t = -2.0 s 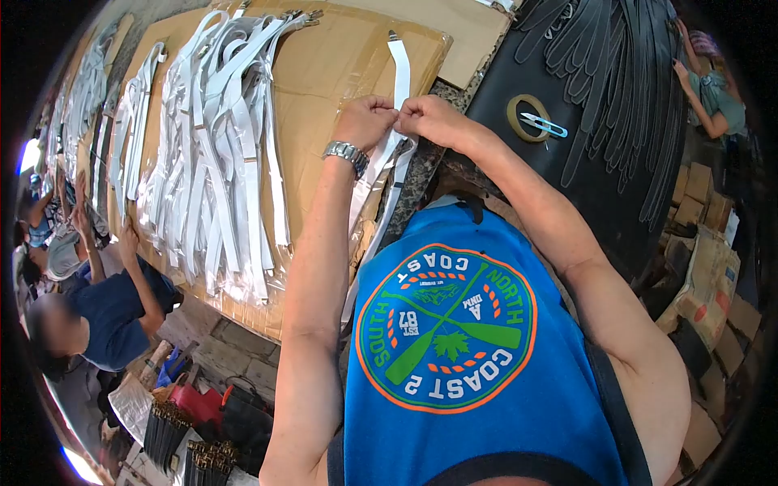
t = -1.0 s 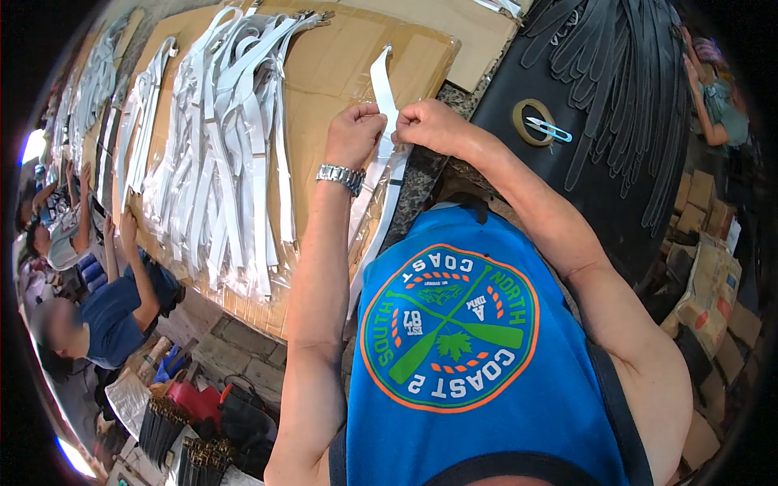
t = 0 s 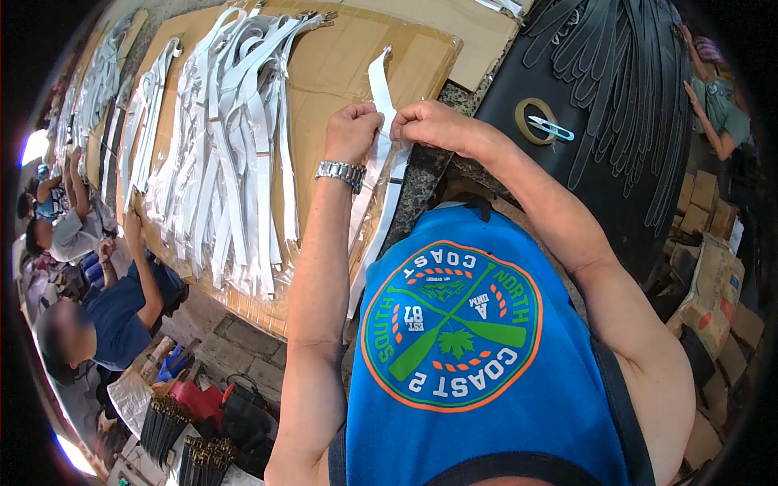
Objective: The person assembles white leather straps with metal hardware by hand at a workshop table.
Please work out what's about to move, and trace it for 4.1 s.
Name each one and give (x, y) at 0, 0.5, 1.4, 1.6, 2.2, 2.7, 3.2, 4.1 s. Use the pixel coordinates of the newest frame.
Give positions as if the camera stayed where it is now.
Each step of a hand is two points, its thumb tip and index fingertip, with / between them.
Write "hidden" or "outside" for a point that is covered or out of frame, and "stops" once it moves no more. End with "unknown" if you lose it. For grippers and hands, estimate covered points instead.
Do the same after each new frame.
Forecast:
white Y-shaped suspenders in clear plastic sleeves: (385, 143) (386, 144) (391, 138) (391, 138) (394, 143) (396, 147) (397, 146) (403, 147)
left hand: (380, 114)/(378, 112) (382, 115)/(381, 114) (381, 123)/(384, 114) (377, 123)/(381, 115) (376, 123)/(364, 108) (394, 141)/(386, 134) (386, 135)/(391, 127) (396, 128)/(387, 130)
right hand: (395, 134)/(391, 139) (404, 134)/(405, 134) (421, 129)/(416, 121) (418, 139)/(406, 127) (408, 135)/(407, 130) (404, 136)/(406, 119) (402, 147)/(403, 113) (408, 144)/(415, 107)

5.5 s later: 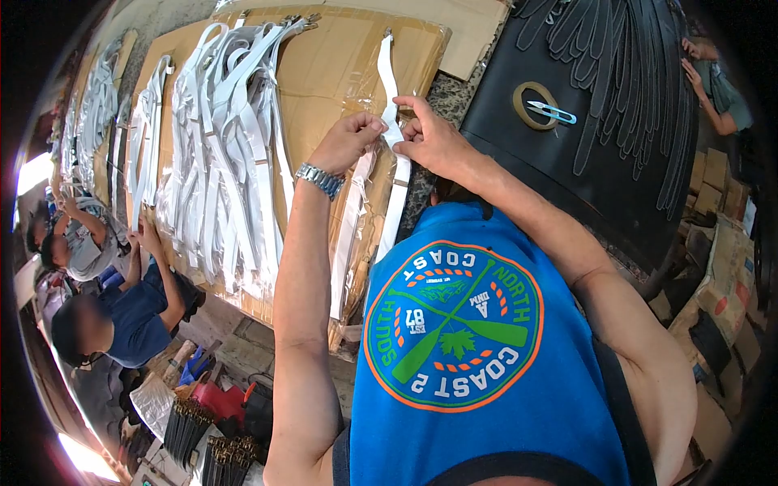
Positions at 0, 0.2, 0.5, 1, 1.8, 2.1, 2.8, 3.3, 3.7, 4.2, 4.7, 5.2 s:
white Y-shaped suspenders in clear plastic sleeves: (393, 142) (392, 141) (388, 140) (382, 141) (388, 148) (389, 150) (393, 153) (394, 152) (393, 154) (397, 159) (403, 163) (402, 167)
left hand: (383, 125)/(385, 132) (382, 129)/(381, 133) (369, 113)/(374, 115) (370, 118)/(371, 119) (386, 126)/(379, 130) (385, 129)/(382, 131) (390, 130)/(388, 131) (389, 133)/(393, 131) (387, 138)/(387, 134) (393, 146)/(391, 142) (401, 149)/(401, 144) (401, 148)/(400, 143)
right hand: (400, 147)/(399, 104) (399, 149)/(398, 106) (398, 151)/(397, 105) (400, 145)/(397, 111) (403, 137)/(405, 131) (403, 135)/(405, 127) (401, 141)/(407, 144) (404, 139)/(412, 129) (412, 140)/(404, 134) (409, 143)/(413, 136) (419, 143)/(422, 137) (417, 149)/(420, 142)

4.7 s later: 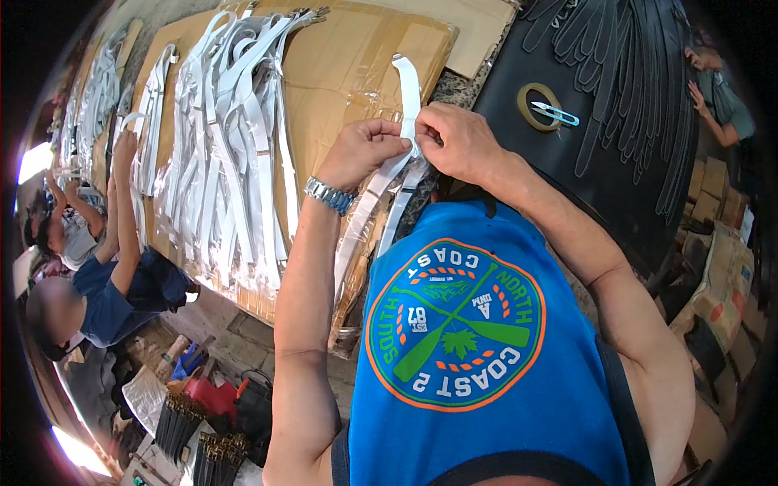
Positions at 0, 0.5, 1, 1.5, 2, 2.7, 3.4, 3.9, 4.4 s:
left hand: (408, 142)/(407, 138) (407, 142)/(406, 138) (422, 157)/(417, 141) (419, 157)/(409, 134) (420, 158)/(403, 137) (396, 136)/(386, 123) (395, 137)/(384, 126) stops
right hand: (426, 137)/(428, 132) (424, 142)/(428, 136) (432, 149)/(432, 138) (424, 146)/(427, 113) (419, 139)/(423, 109) (495, 176)/(492, 170) (573, 243)/(571, 236) (574, 237)/(572, 236) (538, 208)/(538, 212)

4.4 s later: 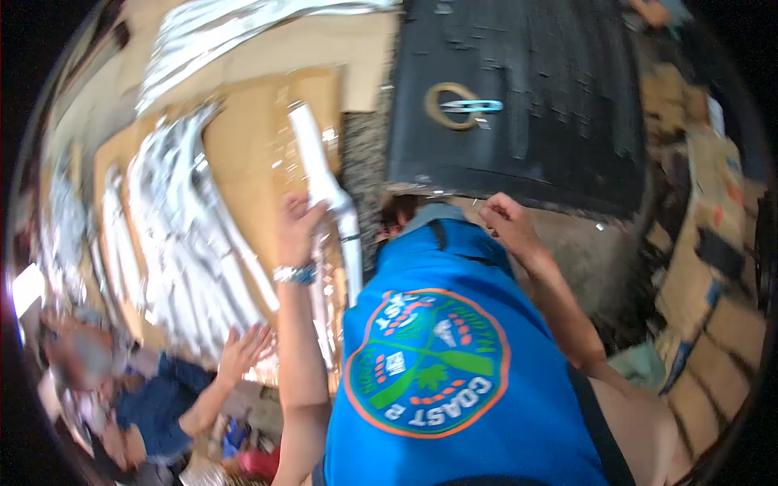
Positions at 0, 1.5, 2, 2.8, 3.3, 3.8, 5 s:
white Y-shaped suspenders in clear plastic sleeves: (332, 207) (338, 218) (338, 213) (336, 212) (336, 213) (321, 205) (295, 174)
left hand: (321, 204)/(307, 198) (339, 209)/(319, 211) (339, 209)/(323, 207) (329, 208)/(310, 207) (329, 209)/(310, 204) (329, 220)/(321, 197) (267, 212)/(268, 211)
right hand: (481, 213)/(483, 215) (347, 204)/(354, 201) (345, 201)/(353, 199) (336, 201)/(328, 172) (333, 203)/(326, 175) (299, 167)/(295, 165) (304, 141)/(299, 100)

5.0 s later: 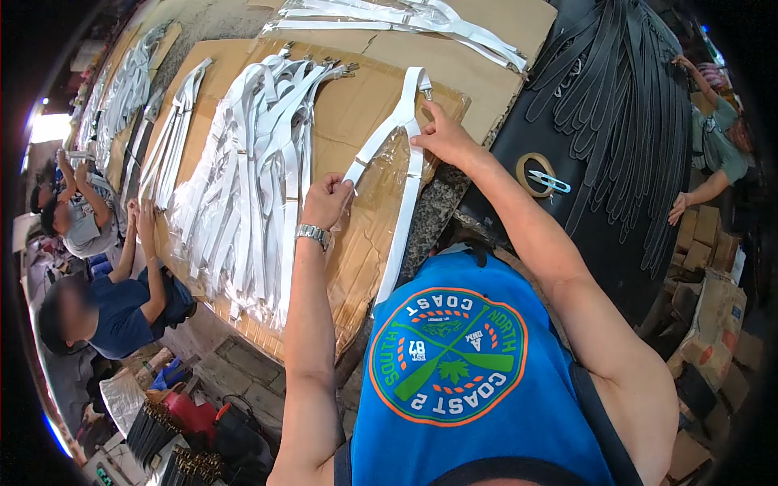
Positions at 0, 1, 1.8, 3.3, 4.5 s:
white Y-shaped suspenders in clear plastic sleeves: (391, 164) (380, 168) (386, 142) (393, 124) (379, 160)
left hand: (350, 183)/(348, 182) (399, 243)/(389, 222) (361, 276)/(358, 264) (395, 253)/(377, 213) (346, 279)/(355, 275)
right hand: (415, 141)/(424, 106) (409, 91)/(411, 103) (414, 42)/(415, 40) (401, 60)/(404, 61) (419, 32)/(433, 9)

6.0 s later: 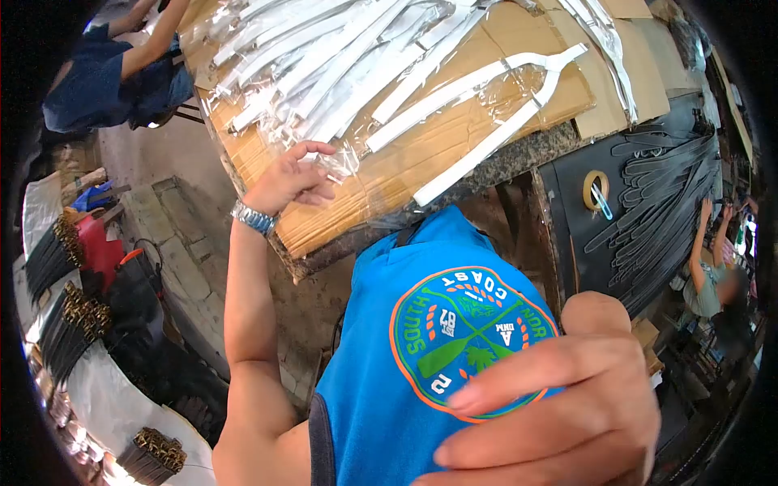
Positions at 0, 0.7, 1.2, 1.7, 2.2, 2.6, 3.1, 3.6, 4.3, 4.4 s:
white Y-shaped suspenders in clear plastic sleeves: (492, 103) (487, 106) (483, 107) (492, 107) (518, 95) (506, 94) (500, 88) (505, 96) (511, 106) (512, 102)
left hand: (324, 172)/(331, 156) (294, 212)/(298, 193) (302, 212)/(305, 208) (382, 122)/(380, 151) (398, 148)/(393, 150) (403, 155)/(397, 156) (402, 153)/(396, 156) (402, 155)/(397, 157) (421, 155)/(419, 157) (417, 154)/(418, 154)
right hand: outside (401, 159)/(386, 139) (388, 188)/(369, 169) (394, 152)/(397, 142) (425, 143)/(427, 143) (527, 210)/(523, 209) (548, 279)/(542, 273) (552, 266)/(550, 266) (453, 160)/(452, 163) (445, 152)/(446, 154)

